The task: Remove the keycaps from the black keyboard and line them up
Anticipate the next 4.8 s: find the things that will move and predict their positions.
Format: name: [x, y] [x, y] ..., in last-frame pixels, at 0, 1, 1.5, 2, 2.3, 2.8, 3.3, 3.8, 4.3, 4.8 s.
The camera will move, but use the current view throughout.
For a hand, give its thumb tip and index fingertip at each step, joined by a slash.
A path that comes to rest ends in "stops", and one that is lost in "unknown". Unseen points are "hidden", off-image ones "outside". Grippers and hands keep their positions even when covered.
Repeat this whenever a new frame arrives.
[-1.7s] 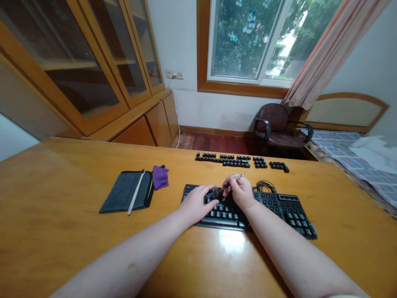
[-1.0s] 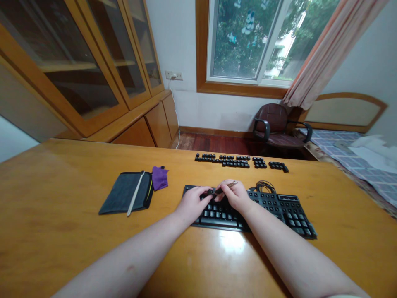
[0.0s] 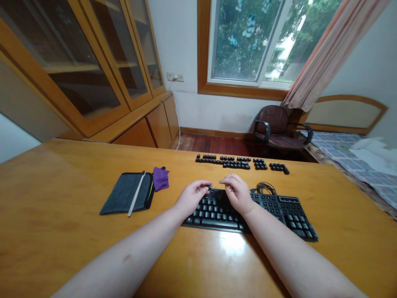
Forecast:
metal keycap puller: [227, 183] [228, 157] [225, 161] [225, 161] [225, 161] [243, 153] [228, 180] [217, 190] stops
black keycap: [224, 185] [224, 160] [221, 165] stops
left hand: [208, 188]/[211, 184] [209, 191]/[212, 184] [210, 190]/[212, 184] [210, 190]/[212, 185] [210, 190]/[212, 185] [211, 192]/[213, 185] [210, 191]/[212, 185] [210, 192]/[213, 186] [208, 205]/[219, 194] [220, 216]/[221, 192]
right hand: [225, 186]/[219, 185] [226, 158]/[224, 156] [221, 166]/[221, 165] [222, 166]/[221, 165] [222, 166]/[222, 164] [239, 151]/[235, 159] [219, 181]/[223, 189] [209, 196]/[217, 199] [213, 198]/[214, 201] [212, 199]/[213, 202]

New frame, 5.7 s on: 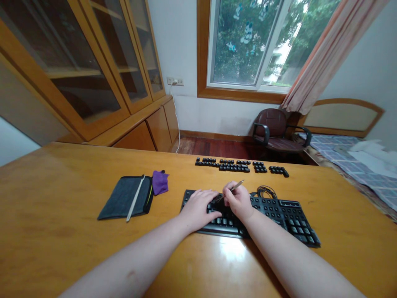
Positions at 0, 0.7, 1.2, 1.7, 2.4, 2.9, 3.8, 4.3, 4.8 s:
metal keycap puller: [233, 189] [230, 189] [230, 189] [232, 191] [217, 191] [233, 151] [219, 166] [219, 166] [229, 159]
black keycap: [218, 201] [215, 198] [214, 204] [213, 204] [210, 196] [225, 154] [217, 169] stops
left hand: [220, 216]/[221, 194] [213, 201]/[216, 195] [216, 214]/[214, 203] [212, 209]/[213, 202] [211, 198]/[211, 187] [211, 193]/[212, 188] [211, 195]/[213, 191] stops
right hand: [225, 188]/[226, 195] [220, 190]/[220, 197] [221, 192]/[222, 196] [223, 192]/[223, 198] [214, 201]/[207, 193] [224, 158]/[225, 154] [217, 171]/[218, 169] [216, 169]/[218, 167] [225, 160]/[226, 161]

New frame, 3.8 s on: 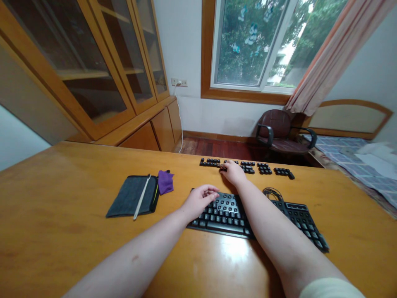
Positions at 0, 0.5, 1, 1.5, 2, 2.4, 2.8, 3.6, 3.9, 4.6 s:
black keyboard: [254, 218] [254, 218] [254, 218] [267, 217] stops
metal keycap puller: [223, 167] [224, 166] [233, 160] [244, 159] [242, 185] [236, 194] [235, 194] [238, 192] [239, 195] [251, 187]
left hand: [217, 195]/[218, 192] [217, 196]/[218, 192] [214, 196]/[217, 194] [225, 217]/[226, 197] [224, 212]/[224, 196] [228, 216]/[229, 197] [241, 218]/[234, 192] [240, 219]/[234, 194] [239, 216]/[234, 194] [236, 206]/[233, 191]
right hand: [221, 172]/[222, 170] [220, 170]/[222, 168] [230, 160]/[230, 161] [241, 159]/[237, 164] [232, 187]/[236, 194] [226, 200]/[229, 202] [229, 199]/[229, 203] [231, 196]/[231, 201] [231, 197]/[233, 205] [242, 186]/[239, 192]

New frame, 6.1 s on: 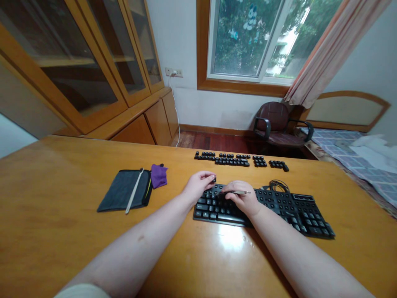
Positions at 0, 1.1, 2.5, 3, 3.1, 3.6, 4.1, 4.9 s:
metal keycap puller: [236, 192] [258, 173] [242, 179] [243, 180] [242, 180] [242, 181] [242, 178] [227, 183]
black keycap: [214, 179] hidden [208, 167] [213, 162] stops
left hand: [216, 177]/[215, 176] [235, 181]/[238, 178] [209, 168]/[209, 165] [212, 165]/[212, 163] [212, 164]/[212, 162] [213, 163]/[212, 161] [219, 177]/[221, 175] [226, 210]/[221, 183]
right hand: [225, 196]/[222, 193] [267, 169]/[253, 173] [236, 176]/[232, 179] [236, 177]/[232, 180] [236, 177]/[232, 180] [235, 178]/[231, 181] [238, 178]/[229, 180] [221, 186]/[222, 190]

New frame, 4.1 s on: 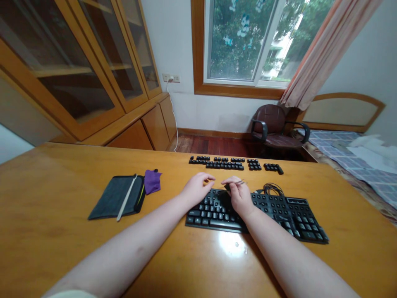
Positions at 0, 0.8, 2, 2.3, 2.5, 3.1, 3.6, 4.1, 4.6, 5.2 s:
metal keycap puller: [234, 183] [220, 188] [219, 192] [235, 182] [238, 179] [228, 184] [227, 189] [228, 191] [233, 186] [233, 186]
black keycap: hidden hidden hidden [217, 198] [219, 193] [214, 192] [211, 192] [209, 191] [198, 177] [203, 167]
left hand: [212, 182]/[214, 179] [219, 215]/[215, 187] [221, 216]/[211, 186] [222, 216]/[210, 186] [222, 216]/[211, 186] [212, 197]/[214, 191] [211, 195]/[211, 190] [209, 190]/[209, 188] [200, 178]/[201, 175] [203, 170]/[204, 169]
right hand: [230, 183]/[222, 185] [214, 191]/[215, 195] [213, 198]/[213, 199] [223, 186]/[222, 192] [230, 179]/[228, 186] [220, 186]/[218, 193] [217, 190]/[215, 196] [219, 191]/[211, 190] [223, 186]/[218, 186] [224, 185]/[218, 189]

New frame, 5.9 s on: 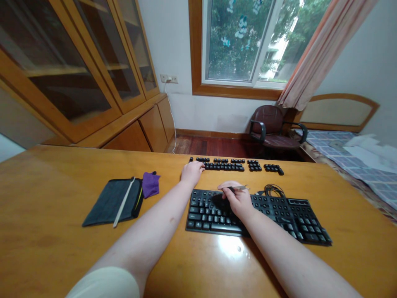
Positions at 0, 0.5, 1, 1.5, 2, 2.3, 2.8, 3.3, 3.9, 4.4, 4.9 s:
metal keycap puller: [234, 189] [221, 190] [217, 189] [216, 197] [220, 192] [229, 188] [231, 184] [227, 187] [226, 188] [226, 189] [229, 189]
black keycap: hidden hidden hidden hidden [209, 206] [210, 204] [209, 194] [209, 195] [209, 194] [196, 183] [195, 175]
left hand: [204, 169]/[205, 168] [204, 177]/[208, 176] [198, 187]/[203, 181] [200, 188]/[207, 188] [201, 187]/[208, 190] [201, 188]/[208, 190] [210, 201]/[211, 187] [209, 198]/[209, 193] [209, 198]/[210, 190] [198, 187]/[197, 182] [195, 177]/[197, 174]
right hand: [225, 188]/[219, 191] [215, 195]/[214, 196] [209, 199]/[213, 202] [208, 206]/[209, 205] [212, 197]/[214, 201] [220, 189]/[220, 193] [222, 186]/[221, 189] [219, 188]/[218, 196] [218, 190]/[217, 201] stops

